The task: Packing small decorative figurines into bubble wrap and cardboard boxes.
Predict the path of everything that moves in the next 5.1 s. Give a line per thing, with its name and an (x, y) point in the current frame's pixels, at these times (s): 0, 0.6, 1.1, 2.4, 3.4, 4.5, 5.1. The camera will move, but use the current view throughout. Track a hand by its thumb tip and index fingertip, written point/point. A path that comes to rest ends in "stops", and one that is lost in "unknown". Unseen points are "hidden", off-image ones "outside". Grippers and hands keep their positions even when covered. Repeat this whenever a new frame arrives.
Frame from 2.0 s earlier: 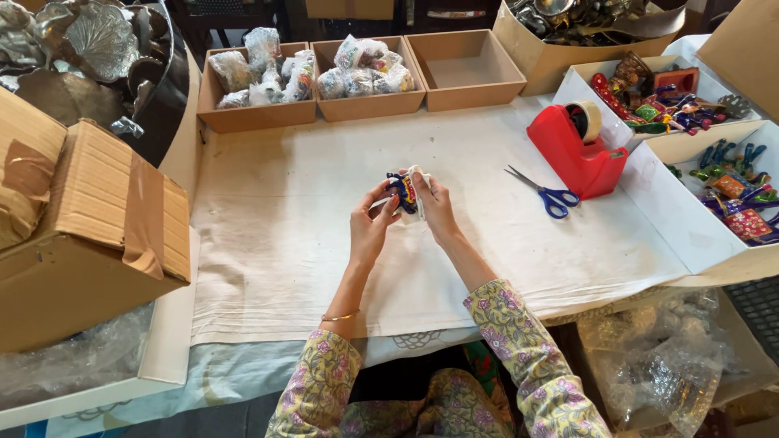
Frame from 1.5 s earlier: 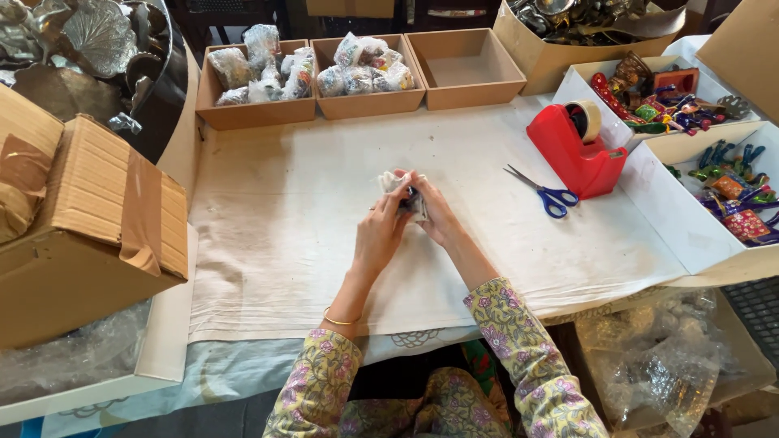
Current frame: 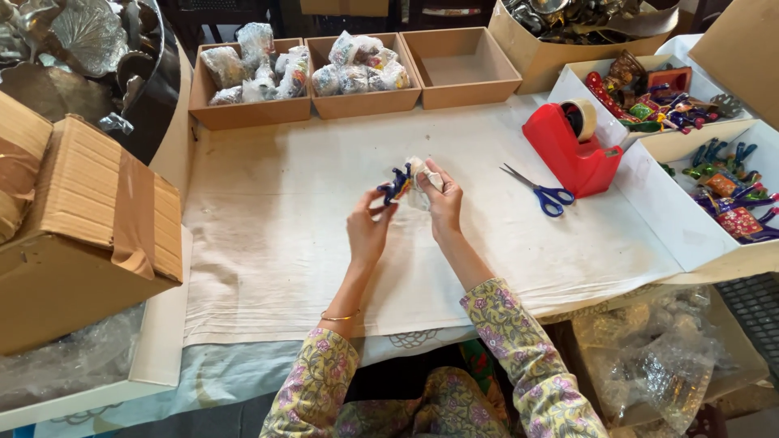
small blue painted animal figurine: (398, 186) (401, 195) (411, 195) (403, 194) (379, 198) (386, 198) (375, 194)
white wiping cloth: (421, 180) (419, 183) (408, 184) (412, 182) (399, 188) (407, 187) (399, 186)
left hand: (400, 205)/(389, 188) (399, 207)/(384, 190) (400, 207)/(399, 184) (408, 216)/(394, 174) (391, 202)/(382, 194) (388, 197)/(383, 193) (380, 196)/(375, 199)
right hand: (419, 172)/(424, 158) (418, 178)/(414, 164) (436, 167)/(412, 169) (413, 181)/(402, 179) (399, 188)/(388, 168) (400, 182)/(399, 184) (392, 195)/(390, 181)

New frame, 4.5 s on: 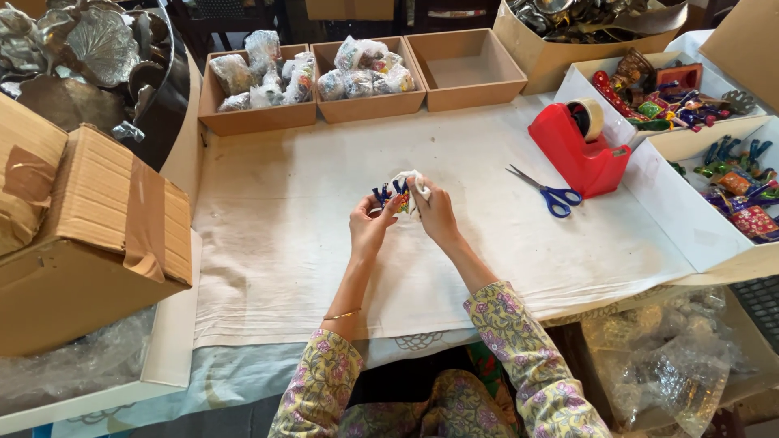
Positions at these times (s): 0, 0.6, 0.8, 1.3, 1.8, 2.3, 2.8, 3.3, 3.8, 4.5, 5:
small blue painted animal figurine: (393, 198) (383, 195) (393, 196) (404, 201) (413, 205) (397, 202) (407, 202) (412, 202) (397, 207) (407, 198) (425, 203)
white wiping cloth: (414, 187) (406, 187) (416, 181) (425, 191) (433, 188) (430, 184) (424, 184) (423, 186) (417, 194) (430, 180) (435, 182)
left hand: (395, 198)/(390, 194) (387, 197)/(382, 200) (401, 201)/(391, 197) (412, 210)/(398, 197) (420, 217)/(407, 193) (392, 201)/(397, 203) (411, 210)/(407, 206) (420, 216)/(406, 197) (396, 202)/(398, 205) (402, 200)/(405, 198) (415, 216)/(418, 193)
right hand: (407, 182)/(406, 185) (399, 196)/(397, 182) (410, 182)/(408, 183) (425, 177)/(413, 186) (426, 174)/(423, 191) (423, 174)/(425, 180) (417, 179)/(418, 178) (424, 174)/(421, 192) (405, 185)/(409, 188) (425, 171)/(425, 179) (428, 169)/(429, 190)

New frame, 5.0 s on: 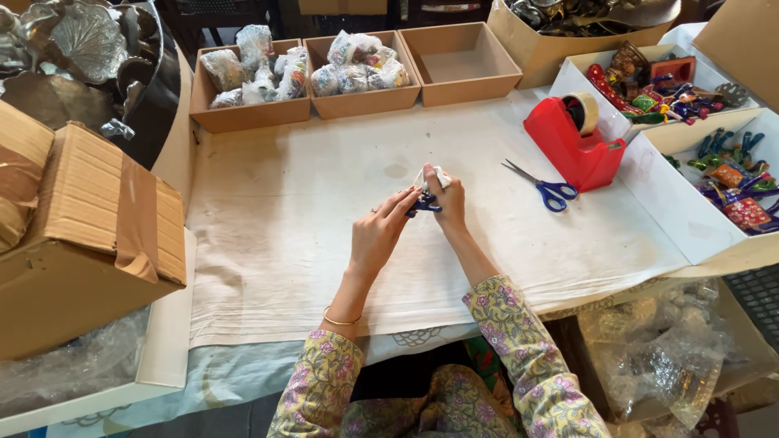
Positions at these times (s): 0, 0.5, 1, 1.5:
small blue painted animal figurine: (424, 201) (416, 198) (410, 205) (390, 192)
white wiping cloth: (433, 179) (429, 171) (421, 175) (416, 176)
left hand: (414, 214)/(417, 191) (415, 208)/(392, 171) (409, 209)/(406, 192) (390, 194)/(376, 180)
right hand: (426, 166)/(428, 187) (422, 166)/(416, 167) (416, 168)/(417, 175) (403, 177)/(395, 174)

